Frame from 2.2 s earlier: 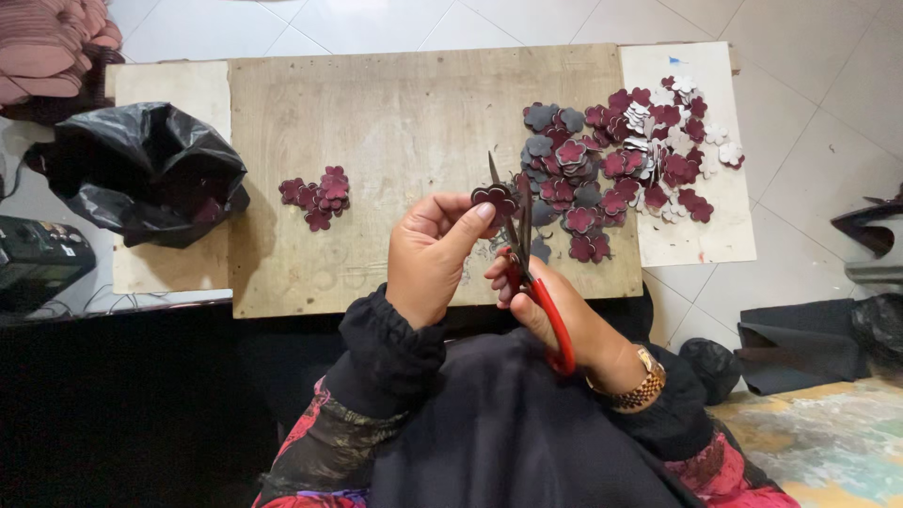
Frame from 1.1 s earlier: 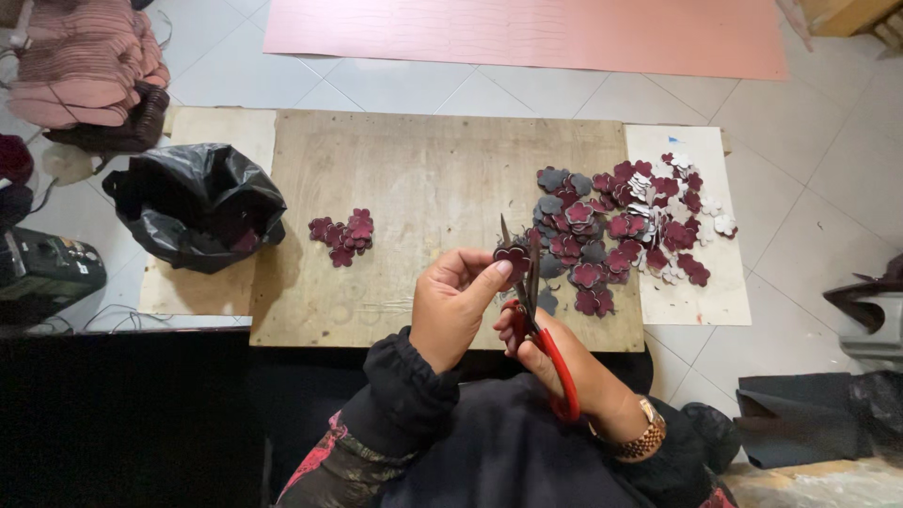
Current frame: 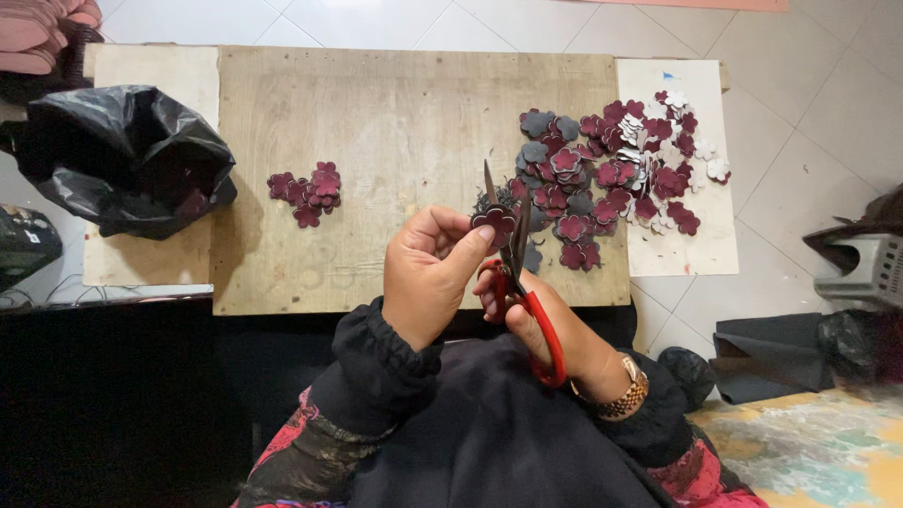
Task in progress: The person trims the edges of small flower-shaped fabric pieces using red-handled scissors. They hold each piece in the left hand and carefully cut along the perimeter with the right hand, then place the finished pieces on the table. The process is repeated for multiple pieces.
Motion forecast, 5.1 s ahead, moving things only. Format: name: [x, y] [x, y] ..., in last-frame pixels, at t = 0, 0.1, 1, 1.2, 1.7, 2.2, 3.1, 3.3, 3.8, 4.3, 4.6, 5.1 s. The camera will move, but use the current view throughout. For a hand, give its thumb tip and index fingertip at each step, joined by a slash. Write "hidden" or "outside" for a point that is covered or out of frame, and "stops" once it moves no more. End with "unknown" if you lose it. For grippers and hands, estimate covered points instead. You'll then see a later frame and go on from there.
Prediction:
red-handled scissors: [515, 285] [516, 284] [508, 281] [508, 279] [508, 275] [505, 276] [499, 274] [499, 276] [506, 278] stops
maroon flower-shaped fabric piece: [492, 226] [493, 226] [483, 225] [485, 223] [484, 220] [478, 221] [466, 224] [472, 230] [481, 229] [490, 236] [492, 244] [495, 245]
left hand: [483, 234]/[475, 230] [481, 235]/[474, 233] [480, 234]/[466, 221] [482, 234]/[465, 226] [482, 230]/[465, 225] [474, 231]/[461, 222] [461, 229]/[451, 224] [468, 235]/[461, 232] [475, 233]/[473, 227] [485, 236]/[484, 237] [490, 244]/[485, 244] [489, 246]/[487, 251]
right hand: [517, 316]/[478, 279] [517, 315]/[479, 277] [502, 309]/[476, 267] [502, 309]/[473, 270] [507, 303]/[475, 271] [507, 301]/[485, 297] [504, 301]/[500, 316] [510, 306]/[488, 307] [518, 302]/[482, 302] [527, 303]/[481, 296] [527, 302]/[481, 293] [526, 303]/[489, 296]

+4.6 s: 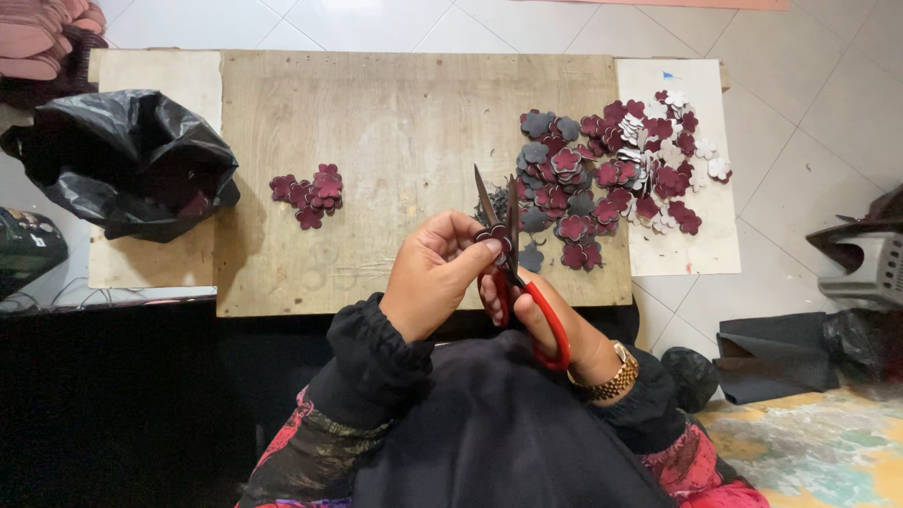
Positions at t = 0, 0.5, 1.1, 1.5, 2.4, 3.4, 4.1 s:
maroon flower-shaped fabric piece: [494, 244] [497, 245] [495, 240] [489, 238] [475, 235] [452, 221] [462, 225]
left hand: [492, 245]/[486, 244] [491, 246]/[489, 251] [489, 241]/[487, 242] [481, 238]/[482, 238] [466, 229]/[466, 227] [456, 222]/[462, 209] [465, 228]/[458, 217]
right hand: [529, 301]/[483, 293] [527, 302]/[490, 296] [520, 298]/[494, 295] [517, 297]/[497, 297] [508, 293]/[498, 301] [503, 305]/[479, 290] [495, 303]/[474, 290]

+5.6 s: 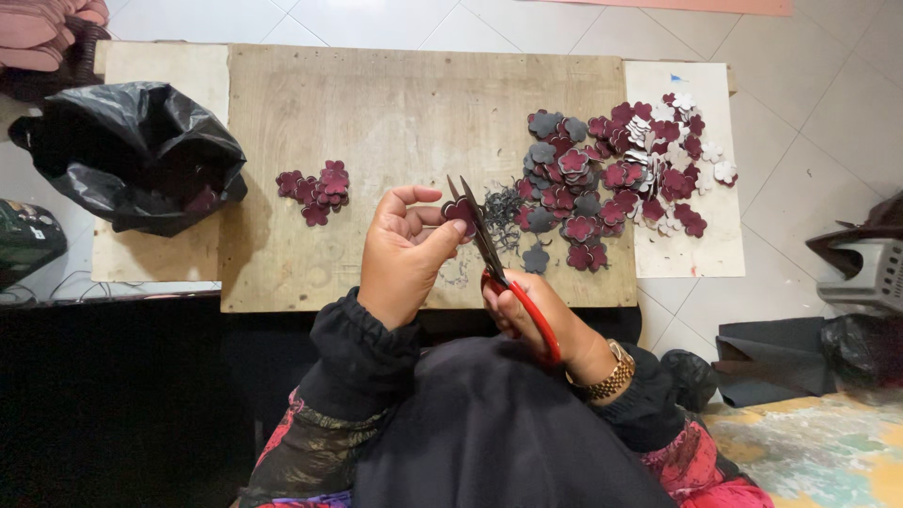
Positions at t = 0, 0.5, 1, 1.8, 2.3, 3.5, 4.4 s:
maroon flower-shaped fabric piece: [460, 217] [466, 230] [467, 232] [483, 239] [490, 244] [488, 247] [479, 245]
left hand: [457, 225]/[438, 195] [464, 237]/[440, 204] [458, 226]/[453, 220] [479, 236]/[474, 233] [487, 244]/[485, 246] [483, 240]/[480, 237] [469, 237]/[467, 234]
right hand: [505, 296]/[501, 311] [507, 305]/[493, 311] [505, 304]/[494, 310] [527, 304]/[476, 284] [517, 299]/[483, 291] [515, 303]/[487, 296] [510, 302]/[491, 301]

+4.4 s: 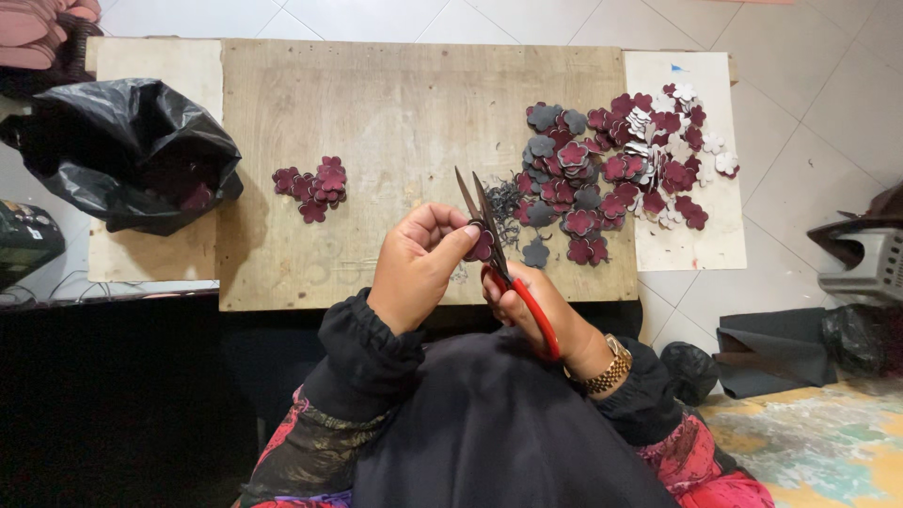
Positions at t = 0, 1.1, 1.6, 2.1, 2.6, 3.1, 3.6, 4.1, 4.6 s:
maroon flower-shaped fabric piece: [478, 240] [462, 227] [453, 220] [454, 224] [464, 233] [460, 229] [455, 220] [459, 213] [462, 212]
left hand: [469, 232]/[466, 229] [464, 230]/[454, 210] [456, 219]/[449, 207] [457, 221]/[447, 214] [467, 230]/[457, 221] [465, 227]/[456, 217] [459, 222]/[449, 202] [462, 219]/[441, 194] [464, 217]/[443, 192]
right hand: [510, 297]/[491, 296] [498, 282]/[501, 296] [496, 283]/[501, 298] [503, 296]/[486, 302] [504, 293]/[487, 295] [500, 290]/[495, 299] [497, 287]/[497, 301] [498, 295]/[482, 292] [500, 287]/[489, 290]

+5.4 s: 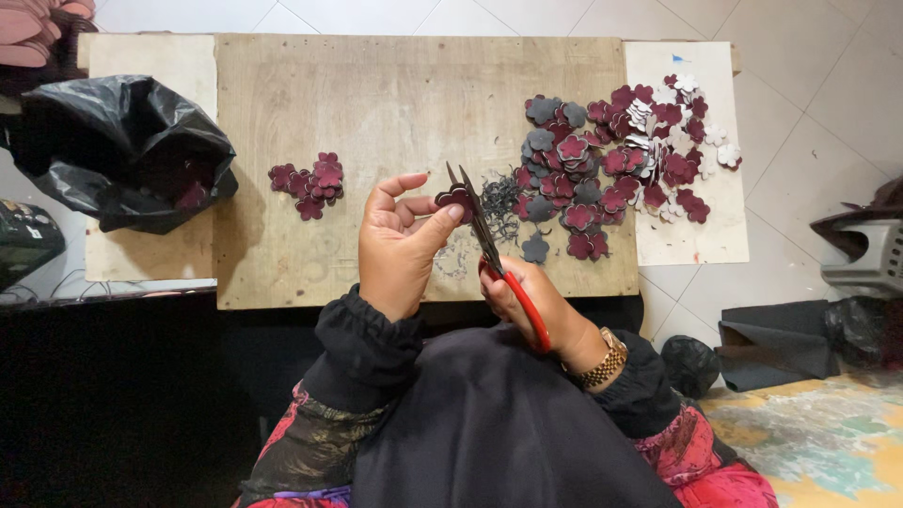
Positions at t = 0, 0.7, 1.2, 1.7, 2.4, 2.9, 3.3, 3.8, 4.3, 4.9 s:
red-handled scissors: [494, 261] [495, 264] [496, 262] [498, 265] [508, 261] [507, 262] [506, 259] [511, 250] [491, 266] [491, 266]
maroon flower-shaped fabric piece: [456, 203] [466, 220] [467, 220] [470, 225] [488, 236] [489, 235] [480, 229] [462, 222] [451, 219] [460, 220]
left hand: [453, 213]/[423, 179] [464, 226]/[435, 187] [463, 225]/[438, 193] [463, 229]/[452, 207] [484, 240]/[478, 237] [487, 239]/[480, 240] [473, 231]/[469, 232] [461, 223]/[458, 212] [449, 219]/[454, 211] [459, 225]/[444, 213]
right hand: [494, 284]/[492, 296] [503, 297]/[482, 290] [505, 293]/[487, 292] [503, 301]/[475, 287] [521, 294]/[479, 281] [514, 290]/[486, 283] [511, 288]/[492, 285] [513, 271]/[485, 271] [494, 300]/[466, 269] [497, 300]/[467, 276]

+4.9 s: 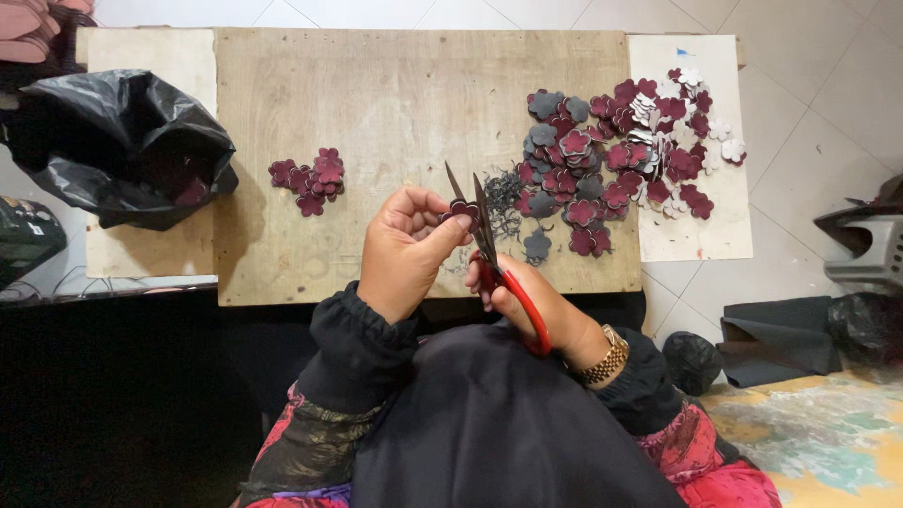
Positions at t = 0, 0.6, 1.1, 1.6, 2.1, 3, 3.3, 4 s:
maroon flower-shaped fabric piece: [461, 216] [465, 213] [457, 214] [450, 220] [453, 222] [471, 235] [475, 237] [484, 234]
left hand: [461, 221]/[446, 209] [463, 217]/[448, 211] [457, 221]/[443, 211] [447, 222]/[438, 210] [449, 221]/[437, 212] [467, 235]/[459, 225] [472, 236]/[463, 232] [477, 236]/[472, 239]
right hand: [499, 296]/[468, 272] [504, 290]/[474, 279] [502, 293]/[492, 296] [494, 293]/[496, 302] [499, 302]/[478, 297] [512, 303]/[468, 279] [517, 298]/[476, 286] [509, 290]/[487, 282]

